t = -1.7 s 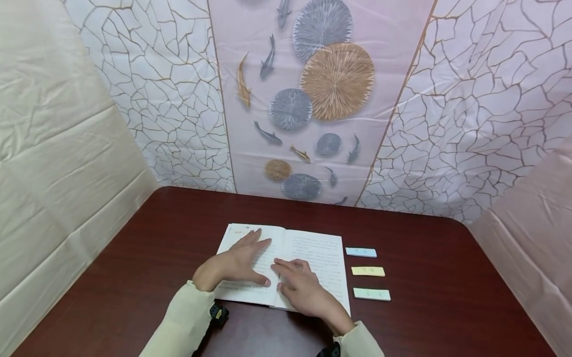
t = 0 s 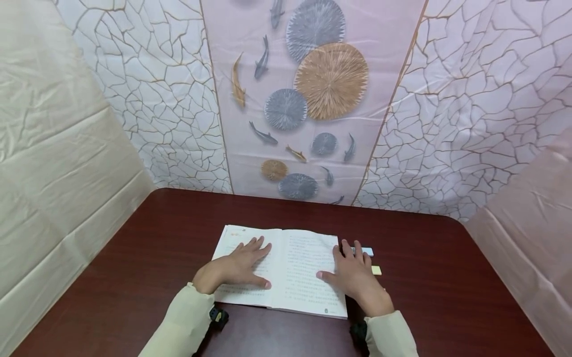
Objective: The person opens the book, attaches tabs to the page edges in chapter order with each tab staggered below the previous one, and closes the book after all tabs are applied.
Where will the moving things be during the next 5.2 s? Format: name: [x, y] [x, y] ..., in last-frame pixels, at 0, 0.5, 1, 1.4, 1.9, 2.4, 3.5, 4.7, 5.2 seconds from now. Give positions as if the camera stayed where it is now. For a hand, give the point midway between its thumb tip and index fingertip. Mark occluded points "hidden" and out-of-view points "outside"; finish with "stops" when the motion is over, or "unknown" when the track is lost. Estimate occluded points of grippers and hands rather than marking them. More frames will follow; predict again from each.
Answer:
right hand: [331, 258] [341, 233] [314, 244] [281, 260] [275, 268] [274, 272] [282, 277] [331, 253] [329, 257]

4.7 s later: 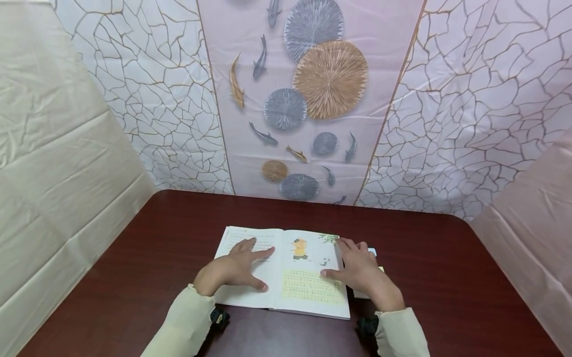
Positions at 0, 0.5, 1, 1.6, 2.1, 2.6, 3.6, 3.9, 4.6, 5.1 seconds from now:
right hand: [333, 254] [331, 258] [328, 259] [344, 232] [326, 224] [301, 242] [276, 265] [277, 272] [275, 277] [276, 278]

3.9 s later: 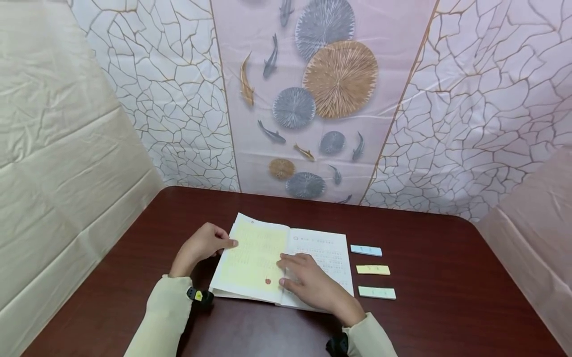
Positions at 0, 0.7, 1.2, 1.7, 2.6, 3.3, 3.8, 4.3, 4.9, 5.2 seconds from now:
left hand: [239, 245] [263, 249] [279, 259] [280, 261] unknown
right hand: [284, 269] [282, 274] [282, 275] [296, 259] [338, 258] [336, 256] [339, 244] [350, 235] [322, 243] [295, 248]

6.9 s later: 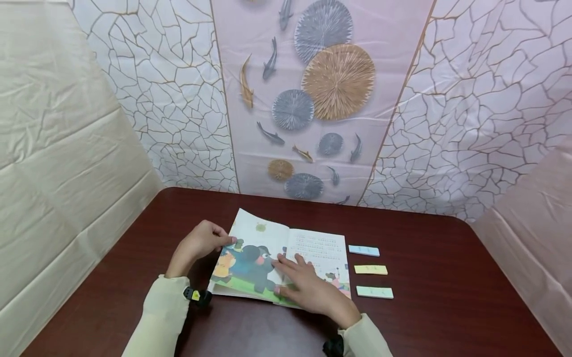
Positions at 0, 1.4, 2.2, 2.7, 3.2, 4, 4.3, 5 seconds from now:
left hand: [238, 243] [280, 264] [280, 265] [280, 265] [280, 266] [281, 267] [280, 267] [269, 224]
right hand: [279, 272] [282, 280] [332, 251] [334, 258] [334, 260] [334, 262] [345, 231] [286, 251]

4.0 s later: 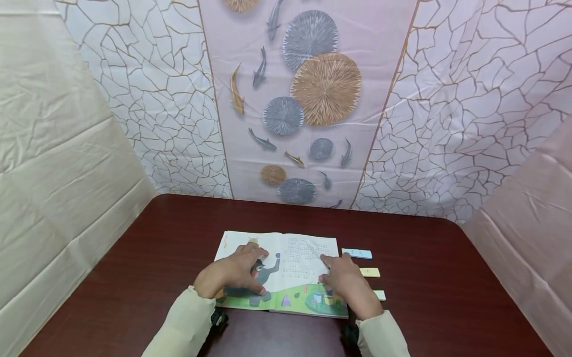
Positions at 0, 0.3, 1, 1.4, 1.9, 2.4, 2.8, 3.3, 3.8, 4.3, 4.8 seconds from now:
left hand: [274, 271] [273, 271] [261, 228] [247, 242] [234, 252] [255, 256] [275, 266] [277, 269] unknown
right hand: [326, 265] [336, 233] [277, 254] [264, 275] [268, 284] [270, 285] [272, 285] [277, 282] [346, 249] [361, 253] [362, 252]

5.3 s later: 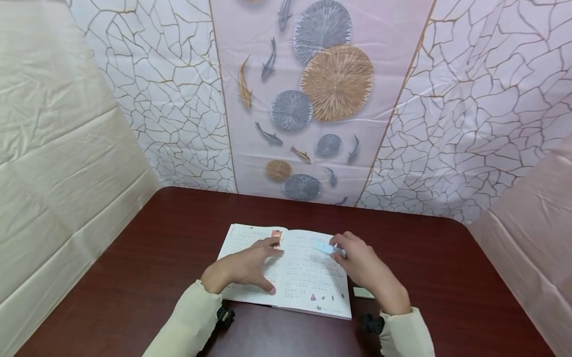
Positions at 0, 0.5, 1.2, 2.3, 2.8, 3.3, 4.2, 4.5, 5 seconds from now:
blue sticky tab pad: [327, 249] [303, 273] [303, 274] [296, 274] [299, 276] [303, 278] stops
single blue sticky tab: hidden hidden hidden hidden hidden [311, 270] [345, 249] stops
left hand: [286, 269] [294, 266] [299, 273] stops
right hand: [336, 251] [313, 272] [313, 275] [306, 274] [307, 273] [322, 267] [353, 248] stops

